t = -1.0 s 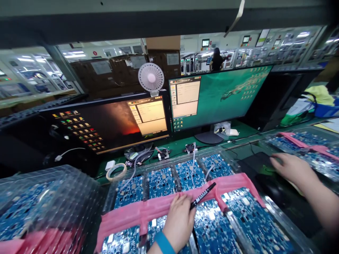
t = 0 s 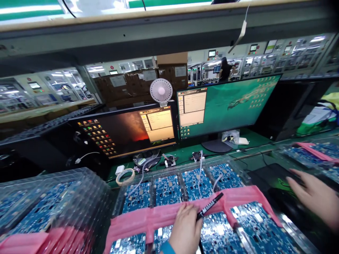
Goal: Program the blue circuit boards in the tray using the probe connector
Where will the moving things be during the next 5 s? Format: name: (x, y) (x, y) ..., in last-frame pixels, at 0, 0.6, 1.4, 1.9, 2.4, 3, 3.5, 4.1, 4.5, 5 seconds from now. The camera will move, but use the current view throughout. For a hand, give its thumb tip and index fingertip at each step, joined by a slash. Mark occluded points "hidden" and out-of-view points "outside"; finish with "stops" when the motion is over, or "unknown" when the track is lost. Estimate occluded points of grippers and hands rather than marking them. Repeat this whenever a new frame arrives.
black marker pen: (210, 205) (233, 248) (170, 198) (153, 187) (156, 184) (168, 190) (170, 198) (163, 208) (150, 227) (153, 229)
black marker cap: (200, 215) (214, 243) (151, 212) (153, 212) (153, 212) (147, 206) (157, 211) (147, 208) (141, 209) (144, 210)
left hand: (199, 221)/(201, 209) outside/(210, 246) (149, 217)/(149, 220) (152, 218)/(152, 221) (152, 219)/(152, 222) (147, 209)/(148, 207) (157, 218)/(159, 211) (139, 204)/(137, 197) (131, 200)/(132, 203) (129, 195)/(128, 200)
right hand: (286, 181)/(287, 172) (218, 245)/(214, 248) (159, 201)/(156, 198) (146, 190)/(145, 195) (147, 186)/(145, 191) (164, 184)/(164, 190) (159, 196)/(157, 201) (150, 207)/(146, 203) (145, 231)/(142, 221) (147, 231)/(144, 222)

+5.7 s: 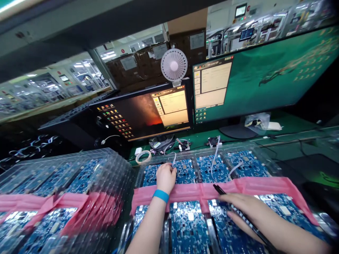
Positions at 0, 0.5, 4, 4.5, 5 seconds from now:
black marker cap: (219, 190) (219, 187) hidden hidden (234, 221)

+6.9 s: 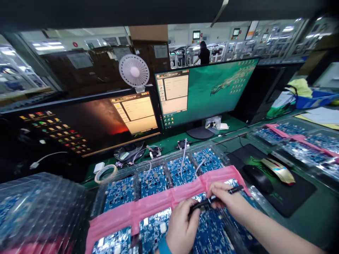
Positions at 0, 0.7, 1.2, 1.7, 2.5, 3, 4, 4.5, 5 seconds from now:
black marker pen: (217, 198) (219, 211) (224, 219) (220, 216) (230, 229) (231, 228) hidden hidden (225, 225)
black marker cap: (195, 207) (199, 217) (204, 222) (203, 219) (210, 228) (211, 227) hidden hidden (206, 226)
white probe cable with connector: (198, 169) (198, 169) (197, 167) (200, 165) (205, 187) (206, 188) (199, 185) (197, 188) (197, 188)
left hand: (197, 211)/(199, 205) (200, 220)/(203, 215) (205, 229)/(207, 222) (203, 224)/(205, 218) (211, 232)/(212, 229) (211, 232)/(212, 229) unknown
right hand: (210, 188)/(207, 196) (214, 202)/(203, 186) (204, 161)/(203, 160) (209, 158)/(209, 158) (235, 198)/(240, 202) (235, 198)/(239, 202) (231, 199)/(229, 196) (268, 166)/(261, 164) (261, 164)/(259, 162)

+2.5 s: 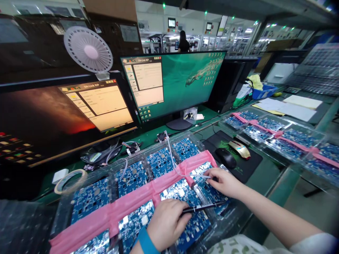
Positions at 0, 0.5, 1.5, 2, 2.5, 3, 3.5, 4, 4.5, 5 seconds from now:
black marker pen: (204, 207) (205, 206) hidden hidden (201, 205) (202, 205) (197, 221) (199, 229) (166, 194) (143, 169)
black marker cap: (187, 211) (188, 210) hidden hidden (185, 210) (184, 211) (185, 221) (176, 229) (135, 209) (141, 201)
white probe cable with connector: (184, 176) (185, 176) (179, 175) (177, 178) stops
right hand: (209, 180)/(213, 182) (208, 180)/(212, 182) (206, 181)/(204, 179) (232, 148)/(227, 147) (228, 148)/(227, 147) (204, 180)/(199, 172) (188, 221)/(186, 221) (174, 253)/(182, 234) (142, 197)/(138, 201) (135, 171)/(134, 175)

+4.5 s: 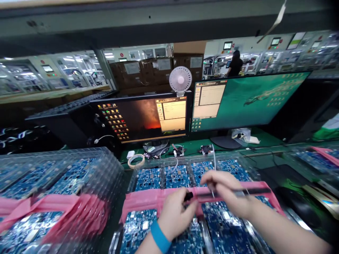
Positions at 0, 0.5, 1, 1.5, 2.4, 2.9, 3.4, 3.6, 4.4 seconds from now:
black marker pen: (230, 193) (191, 168) (194, 167) (209, 179) (201, 192) (190, 202) (192, 204) stops
black marker cap: (189, 196) (188, 194) (188, 194) (183, 187) (186, 190) (185, 186) (187, 188) stops
white probe cable with connector: (176, 164) (176, 164) (176, 164) (176, 164) (176, 164) (177, 163) (172, 162) (170, 174) (179, 184)
left hand: (196, 202)/(192, 205) (187, 197)/(186, 200) (187, 197)/(186, 200) (184, 189)/(184, 185) (177, 179)/(176, 176) (174, 173)/(171, 177) (171, 170)/(170, 175) (169, 187)/(167, 192) (177, 228)/(178, 233)
right hand: (209, 185)/(200, 188) (184, 166)/(182, 170) (185, 166)/(184, 171) (202, 171)/(199, 179) (192, 185)/(185, 181) (187, 201)/(183, 194) (188, 201)/(186, 195) (189, 201)/(185, 194) (190, 203)/(185, 191)

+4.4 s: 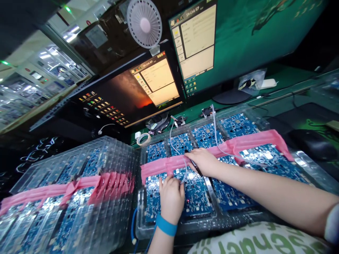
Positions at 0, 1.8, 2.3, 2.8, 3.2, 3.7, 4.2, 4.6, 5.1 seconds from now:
black marker pen: (194, 164) hidden (261, 191) (308, 136) (303, 138) (300, 137) (280, 165) (255, 198) (304, 158)
black marker cap: (187, 152) hidden (234, 190) (303, 121) (298, 123) (296, 123) (260, 159) (224, 195) (228, 192)
left hand: (180, 183)/(182, 185) (237, 200)/(231, 197) (230, 196)/(233, 186) (235, 197)/(235, 189) (237, 197)/(235, 191) (236, 197)/(234, 191) (226, 186)/(228, 176) (234, 197)/(221, 193) (228, 197)/(229, 193)

